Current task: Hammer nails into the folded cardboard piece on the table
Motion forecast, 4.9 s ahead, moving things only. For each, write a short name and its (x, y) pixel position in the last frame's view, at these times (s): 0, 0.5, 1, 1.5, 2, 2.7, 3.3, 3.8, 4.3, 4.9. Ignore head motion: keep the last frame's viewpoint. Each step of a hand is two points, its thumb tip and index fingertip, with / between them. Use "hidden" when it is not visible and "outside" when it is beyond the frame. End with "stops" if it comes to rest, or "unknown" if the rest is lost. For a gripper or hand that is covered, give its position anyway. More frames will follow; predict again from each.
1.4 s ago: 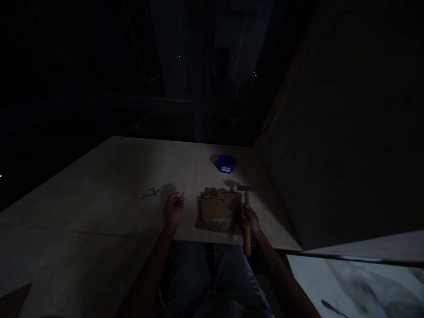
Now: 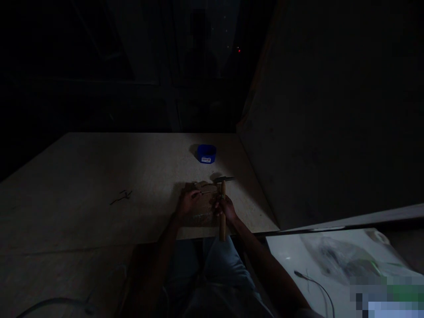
wooden-handled hammer: (223, 203) (223, 203) (223, 203) (222, 204) (222, 204) (223, 198) (216, 208) (217, 206) stops
right hand: (217, 197)/(218, 199) (216, 197)/(218, 199) (217, 197)/(218, 198) (217, 196)/(218, 199) (216, 197)/(218, 199) (217, 202)/(217, 203) (213, 211)/(209, 208) (214, 209)/(210, 205) stops

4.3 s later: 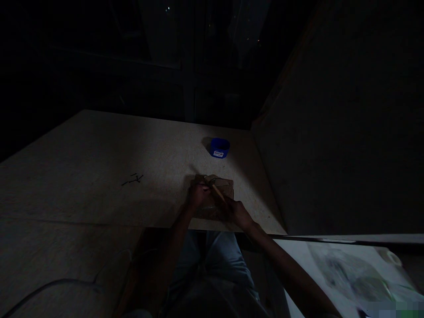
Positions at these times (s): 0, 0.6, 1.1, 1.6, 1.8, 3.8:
wooden-handled hammer: (223, 200) (224, 200) (230, 201) (229, 199) (230, 201) (240, 222)
left hand: (210, 189)/(211, 190) (210, 190)/(211, 191) (209, 190)/(211, 190) (209, 189)/(210, 184) (205, 186)/(207, 182) unknown
right hand: (223, 204)/(218, 200) (222, 203)/(217, 198) (226, 197)/(222, 193) (227, 191)/(224, 193) (227, 192)/(224, 193) (237, 216)/(233, 212)

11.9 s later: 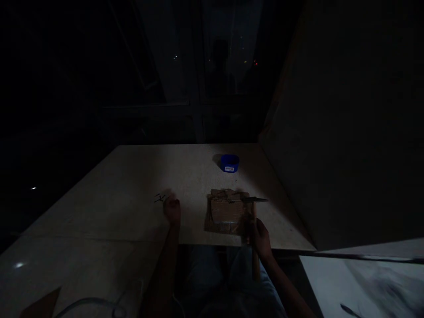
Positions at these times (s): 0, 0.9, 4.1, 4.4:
wooden-handled hammer: (254, 230) (266, 247) hidden (248, 224)
right hand: (251, 220)/(246, 219) (262, 239)/(259, 237) unknown

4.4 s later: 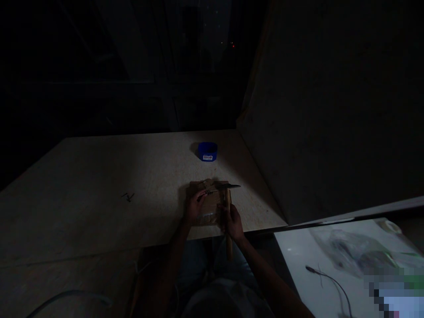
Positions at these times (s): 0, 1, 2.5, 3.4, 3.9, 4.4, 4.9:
wooden-handled hammer: (229, 214) (223, 210) (227, 209) (229, 211) (235, 219) (239, 228) (241, 230)
left hand: (207, 195)/(207, 191) (206, 196)/(207, 192) (207, 196)/(206, 190) (140, 202)/(135, 196) (128, 202)/(131, 200) (123, 207)/(129, 206) (120, 211)/(126, 210)
right hand: (226, 207)/(220, 206) (219, 211)/(215, 207) (223, 203)/(221, 207) (224, 202)/(223, 204) (231, 209)/(228, 207) (234, 216)/(232, 214) (236, 220)/(233, 217)

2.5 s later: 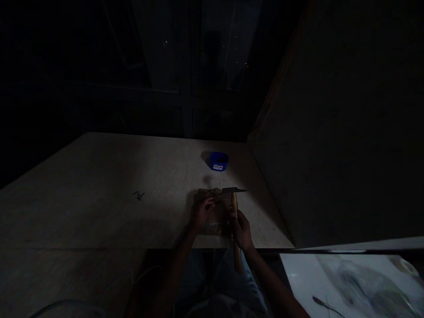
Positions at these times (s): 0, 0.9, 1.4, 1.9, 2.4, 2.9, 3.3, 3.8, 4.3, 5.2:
wooden-handled hammer: (235, 221) (236, 223) (242, 232) (246, 242) (247, 244) (250, 253) (245, 236) (236, 221) (237, 221) (243, 225)
small dark nail: hidden hidden hidden (135, 201) (133, 202) (169, 201) (208, 201) (212, 202) stops
left hand: (214, 205)/(214, 199) (150, 202)/(146, 195) (138, 200)/(141, 199) (133, 205)/(138, 205) (130, 208)/(135, 207) (167, 202)/(169, 201) (209, 202)/(209, 200) (212, 204)/(214, 202) stops
right hand: (232, 213)/(229, 218) (233, 213)/(230, 215) (239, 221)/(235, 219) (242, 229)/(239, 227) (244, 233)/(240, 231) (247, 239)/(242, 235) (244, 225)/(238, 222) (234, 212)/(228, 211) (234, 212)/(229, 211) (237, 219)/(231, 215)

